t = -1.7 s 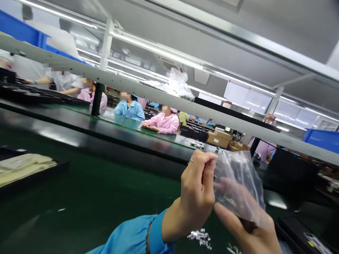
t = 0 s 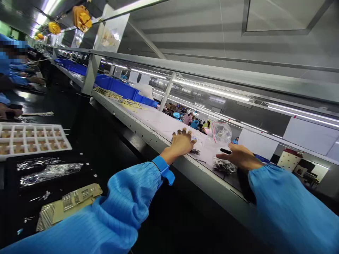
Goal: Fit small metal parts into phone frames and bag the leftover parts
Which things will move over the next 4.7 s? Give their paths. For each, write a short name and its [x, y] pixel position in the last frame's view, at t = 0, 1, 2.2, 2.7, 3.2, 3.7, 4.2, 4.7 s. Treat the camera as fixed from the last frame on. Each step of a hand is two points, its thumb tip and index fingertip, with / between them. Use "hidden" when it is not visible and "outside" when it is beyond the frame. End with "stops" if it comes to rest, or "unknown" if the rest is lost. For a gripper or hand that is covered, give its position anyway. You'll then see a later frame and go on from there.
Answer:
knotted clear bag of metal parts: [194, 149] [152, 128] [212, 211] outside hidden hidden hidden hidden
black tweezers: [226, 151] hidden [289, 208] outside hidden hidden hidden hidden
left hand: [195, 142]/[192, 137] [162, 133]/[169, 133] [221, 210]/[246, 233] outside outside unknown

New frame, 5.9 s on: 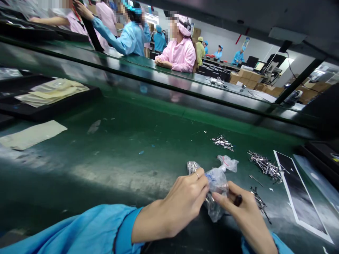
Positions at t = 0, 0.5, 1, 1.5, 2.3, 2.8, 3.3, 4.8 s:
knotted clear bag of metal parts: [213, 188] [212, 186] [207, 181] [208, 184] [208, 184] [205, 186] [211, 190] [213, 186]
black tweezers: [237, 200] [221, 192] [214, 191] [210, 205] [229, 189] [219, 188] [204, 213] [208, 220]
left hand: [206, 186]/[207, 194] [210, 183]/[204, 193] [209, 185]/[198, 192] [193, 179]/[198, 181] [200, 192]/[204, 186] [197, 184]/[198, 186] [190, 180]/[192, 181] [200, 200]/[203, 207]
right hand: [214, 193]/[224, 205] [211, 192]/[218, 199] [206, 193]/[218, 200] [207, 199]/[212, 206] [214, 185]/[216, 194] [209, 188]/[211, 193] [203, 203]/[205, 214] [212, 202]/[210, 218]

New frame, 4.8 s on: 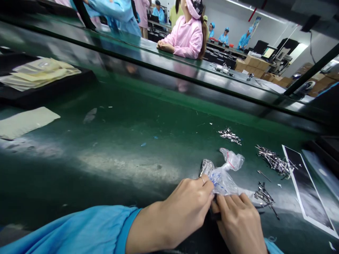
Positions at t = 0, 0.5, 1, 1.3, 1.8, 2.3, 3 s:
knotted clear bag of metal parts: [221, 181] [223, 182] [223, 184] [222, 184] [225, 179] [225, 182] [227, 176]
black tweezers: [216, 216] [226, 223] [226, 214] [228, 209] [234, 217] [255, 229] [265, 218]
left hand: [207, 195]/[210, 202] [208, 191]/[213, 192] [206, 185]/[212, 168] [202, 185]/[207, 172] [202, 183]/[204, 175] stops
right hand: [221, 199]/[218, 213] [225, 203]/[220, 198] [230, 202]/[223, 211] [230, 201]/[225, 207] [240, 206]/[227, 191] [245, 216]/[240, 202] [243, 204]/[242, 213]

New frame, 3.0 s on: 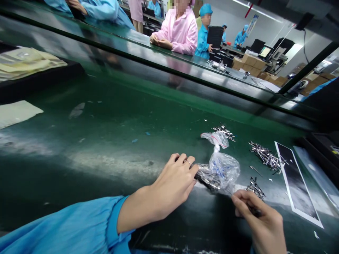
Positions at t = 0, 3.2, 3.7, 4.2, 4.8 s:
black tweezers: [254, 211] hidden hidden hidden [234, 181]
left hand: [194, 176]/[196, 171] [226, 196]/[221, 213] [227, 187]/[226, 213] [220, 178]/[221, 201] [212, 167]/[212, 169]

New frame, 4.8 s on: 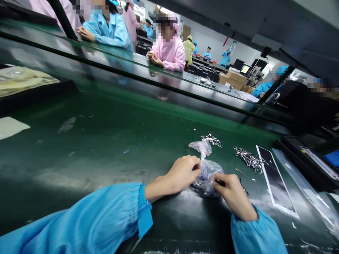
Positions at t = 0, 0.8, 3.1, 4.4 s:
knotted clear bag of metal parts: [207, 176] [213, 138] outside outside
black tweezers: [220, 183] [245, 127] hidden hidden
left hand: [200, 171]/[201, 173] [184, 131]/[183, 141] [207, 51]/[211, 45] outside
right hand: [214, 181]/[215, 192] [219, 127]/[224, 139] unknown

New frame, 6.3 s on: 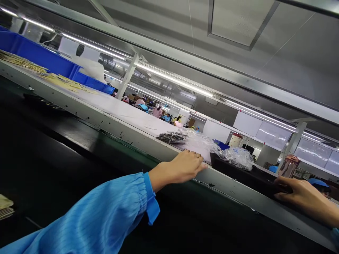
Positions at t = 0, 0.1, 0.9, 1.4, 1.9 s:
shallow black tray: hidden [250, 176] [257, 177] [256, 176] hidden
left hand: [206, 165]/[200, 164] [207, 167]/[200, 165] [230, 172]/[229, 171] [235, 168]/[234, 171] [217, 174]/[220, 172]

